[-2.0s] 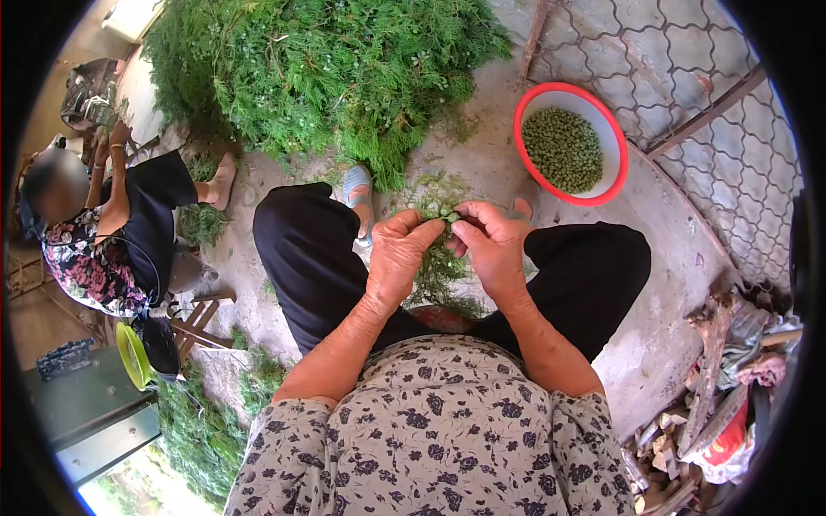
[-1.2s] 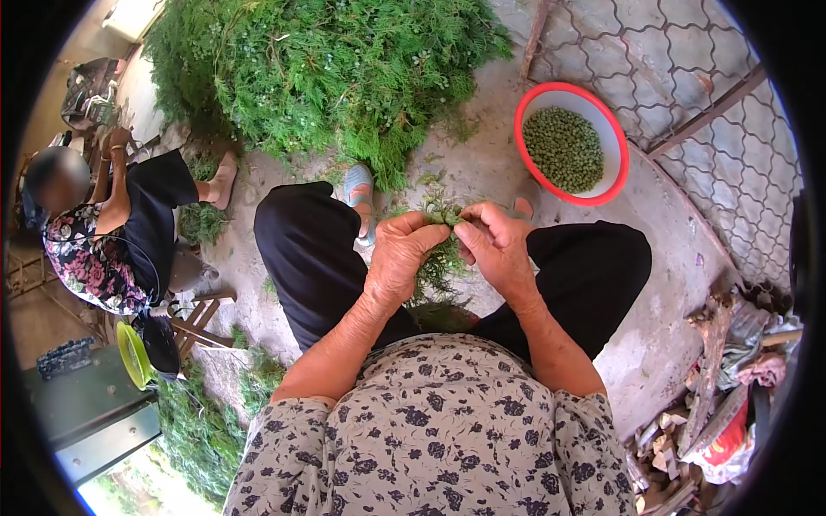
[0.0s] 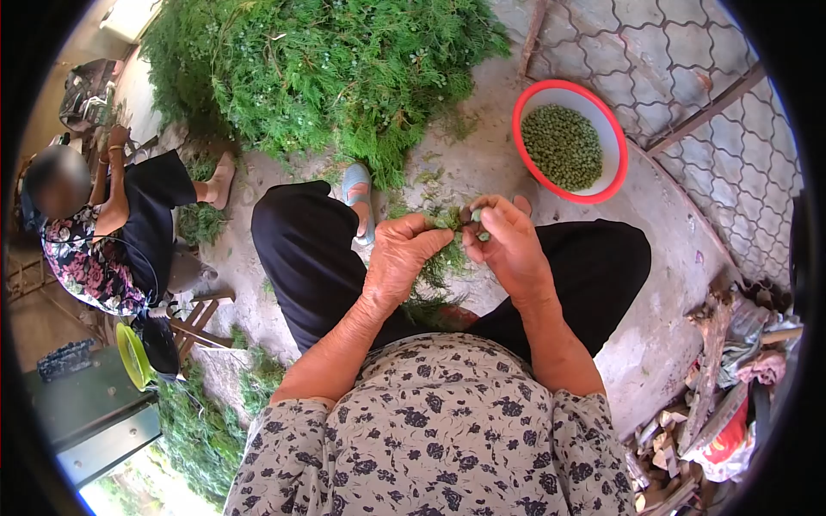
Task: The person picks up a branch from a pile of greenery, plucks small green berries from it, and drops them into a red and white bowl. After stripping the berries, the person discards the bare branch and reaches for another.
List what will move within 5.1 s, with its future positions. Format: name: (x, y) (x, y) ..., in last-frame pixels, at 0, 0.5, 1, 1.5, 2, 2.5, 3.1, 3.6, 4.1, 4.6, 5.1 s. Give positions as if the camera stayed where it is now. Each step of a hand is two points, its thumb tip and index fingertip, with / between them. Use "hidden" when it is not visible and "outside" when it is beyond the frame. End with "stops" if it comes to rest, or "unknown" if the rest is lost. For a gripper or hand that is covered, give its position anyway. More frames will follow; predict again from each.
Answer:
green cypress branch with long stem: (441, 255) (445, 259) (443, 250) (447, 252) (446, 254) (447, 257) (446, 246) (446, 240) (453, 227) (433, 203) (423, 197)
handful of small green berries: (479, 226) (482, 223) (484, 220) (487, 217) hidden hidden hidden (493, 213) hidden hidden hidden
left hand: (450, 239)/(440, 247) (452, 241)/(442, 251) (437, 214)/(430, 230) (442, 222)/(440, 228) (440, 222)/(440, 220) (452, 237)/(454, 234) (440, 217)/(439, 218) (441, 218)/(438, 218) (422, 199)/(414, 207) (381, 169)/(372, 193) (346, 156)/(344, 195)
right hand: (491, 205)/(476, 212) (452, 238)/(454, 214) (471, 228)/(470, 217) (487, 210)/(481, 209) (467, 220)/(462, 220) (466, 222)/(462, 231) (476, 217)/(470, 216) (500, 200)/(491, 204) (647, 132)/(625, 125) (534, 177)/(531, 153) (445, 241)/(444, 215)

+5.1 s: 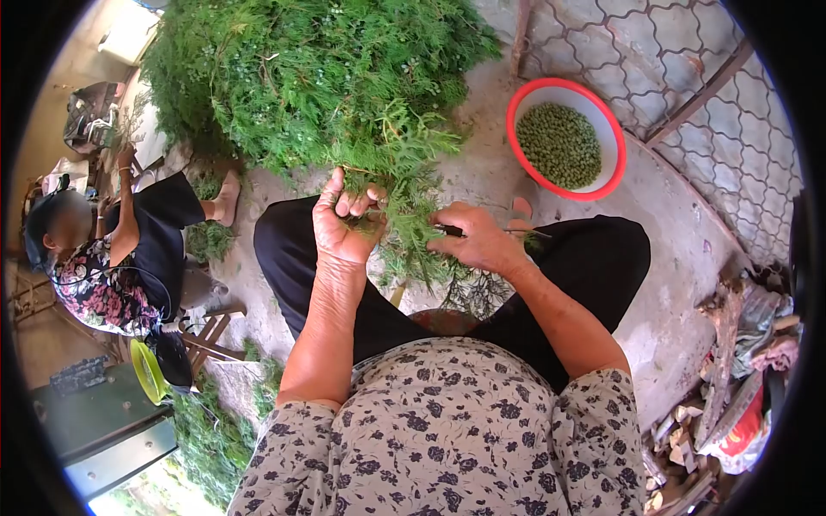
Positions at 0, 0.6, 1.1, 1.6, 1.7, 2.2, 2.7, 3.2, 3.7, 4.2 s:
green cypress branch with long stem: (410, 206) (408, 200) (370, 199) (323, 169) (292, 156) (242, 234) hidden hidden hidden hidden
left hand: (332, 172)/(333, 209) (412, 202)/(408, 196) (361, 176)/(364, 174) (284, 146)/(300, 144) (254, 146)/(276, 138) (223, 236)/(232, 232) (228, 461)/(221, 462) (206, 345)/(211, 341) (206, 209)/(213, 203) (316, 94)/(322, 94)
right hand: (435, 248)/(434, 222) (424, 228)/(426, 210) (563, 152)/(562, 135) (573, 139)/(568, 128) (556, 133)/(552, 121) (523, 127)/(518, 117) (497, 121)/(496, 110) (504, 128)/(503, 113) (504, 137)/(502, 127) (419, 133)/(416, 134)

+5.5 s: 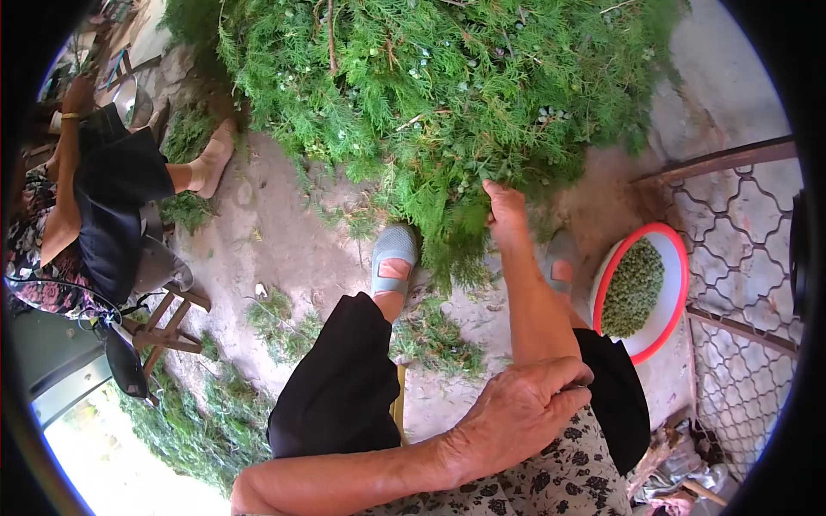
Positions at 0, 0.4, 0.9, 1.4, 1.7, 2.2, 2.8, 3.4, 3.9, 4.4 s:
green cypress sprig with berries: hidden hidden hidden hidden hidden hidden (536, 139) (525, 184) (491, 276) (509, 275)
left hand: (584, 397)/(583, 377) (592, 400)/(592, 380) (599, 388)/(596, 371) (610, 382)/(604, 372) (606, 375)/(601, 362) (606, 373)/(604, 360) (607, 373)/(603, 362) (604, 392)/(602, 383) (606, 387)/(606, 380) (540, 277)/(555, 265)
right hand: (485, 180)/(489, 188) (542, 200)/(539, 199) (506, 176)/(508, 186) (533, 184)/(529, 182) (525, 153)/(521, 150) (508, 141)/(506, 144) (516, 137)/(530, 142) (516, 200)/(517, 209) (501, 279)/(505, 279) (557, 232)/(546, 230)

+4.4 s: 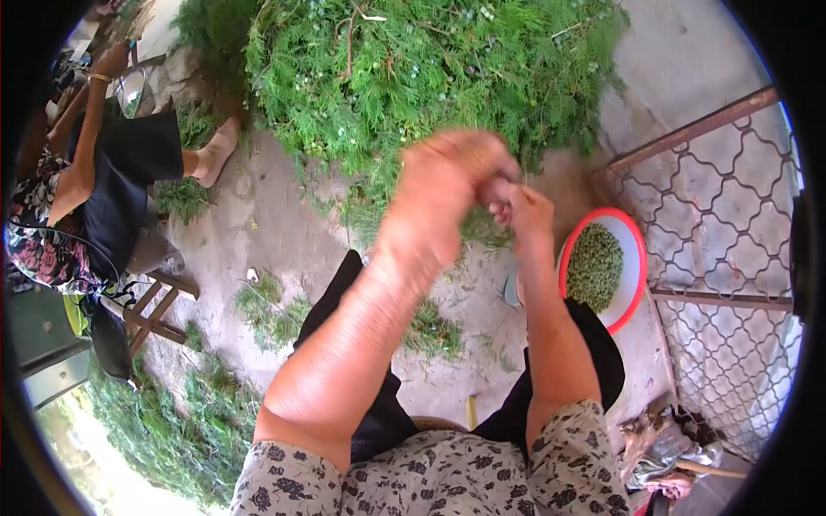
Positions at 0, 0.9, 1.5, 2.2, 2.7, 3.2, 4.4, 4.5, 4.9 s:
green cypress sprig with berries: (480, 222) (448, 211) (491, 222) (562, 353) (513, 449) (481, 463) (506, 468) (503, 456) (499, 451)
left hand: (494, 146)/(503, 150) (377, 86)/(392, 86) (390, 90)/(403, 91) (526, 387)/(537, 363) (502, 458)/(519, 440) (476, 465)/(493, 448) (522, 469)/(516, 470) (514, 459)/(509, 462) (507, 450)/(507, 453)
right hand: (514, 186)/(506, 186) (455, 214)/(451, 197) (512, 210)/(514, 213) (581, 364)/(580, 358) outside outside (564, 454)/(556, 437) (571, 448)/(561, 431) (563, 442)/(569, 424)

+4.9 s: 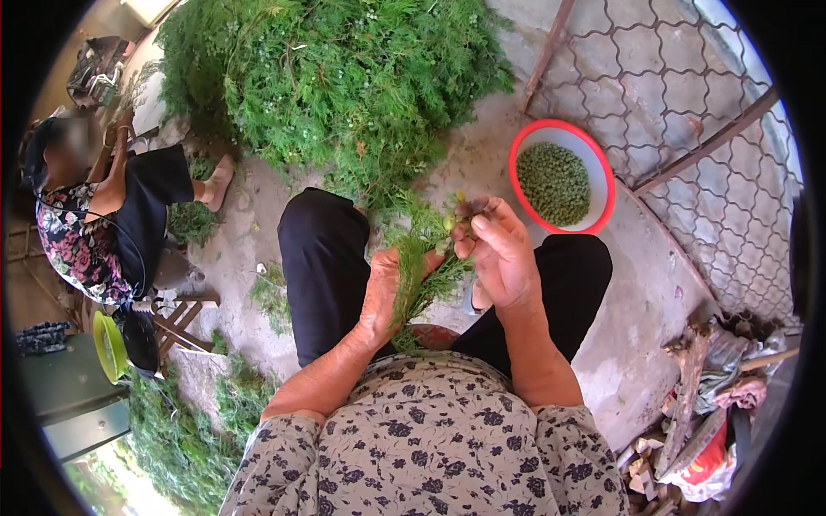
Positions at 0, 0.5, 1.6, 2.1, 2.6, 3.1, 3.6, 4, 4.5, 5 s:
green cypress sprig with berries: (426, 258) (428, 256) (426, 260) (424, 263) (439, 258) (411, 255) (402, 258) (409, 260) (405, 258) (402, 263)
left hand: (435, 256)/(438, 261) (443, 259)/(446, 266) (436, 256)/(441, 255) (442, 264)/(443, 257) (461, 260)/(463, 263) (385, 239)/(404, 237) (379, 243)/(405, 224) (391, 254)/(422, 237) (406, 237)/(406, 254) (396, 236)/(424, 240)
right hand: (480, 222)/(474, 201) (457, 227)/(451, 214) (475, 231)/(472, 218) (448, 240)/(453, 224) (497, 207)/(490, 212) (562, 197)/(549, 194) (488, 224)/(479, 234) (479, 228)/(475, 220) (495, 218)/(487, 216) (463, 243)/(468, 234)

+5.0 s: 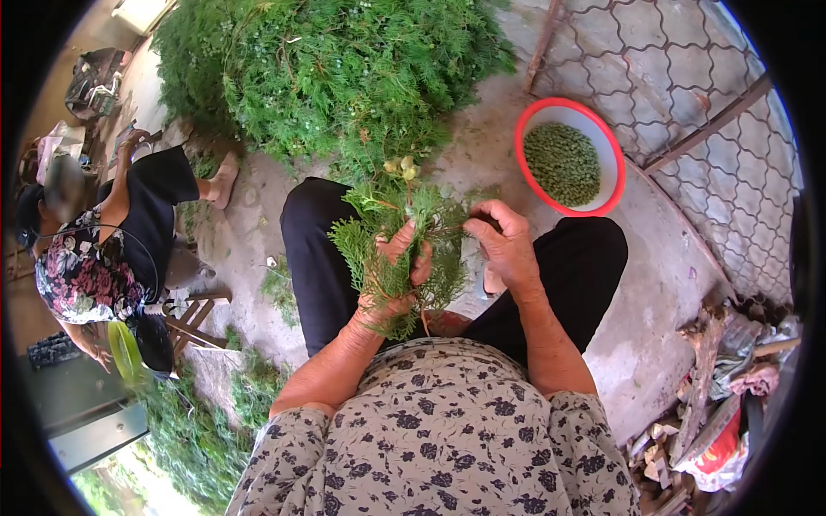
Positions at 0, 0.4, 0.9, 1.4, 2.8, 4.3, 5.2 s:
green cypress sprig with berries: (407, 248) (420, 248) (421, 245) (420, 249) (424, 248) (418, 233) (421, 239)
left hand: (399, 221)/(428, 223) (446, 229)/(446, 244) (438, 232)/(437, 223) (440, 239)/(440, 228) (445, 232)/(440, 210) (426, 205)/(413, 184) (431, 220)/(420, 199)
right hand: (469, 225)/(474, 216) (488, 206)/(485, 209) (479, 212)/(481, 207) (447, 222)/(450, 221) (454, 219)/(455, 223) (445, 221)/(456, 232) (492, 197)/(491, 186)

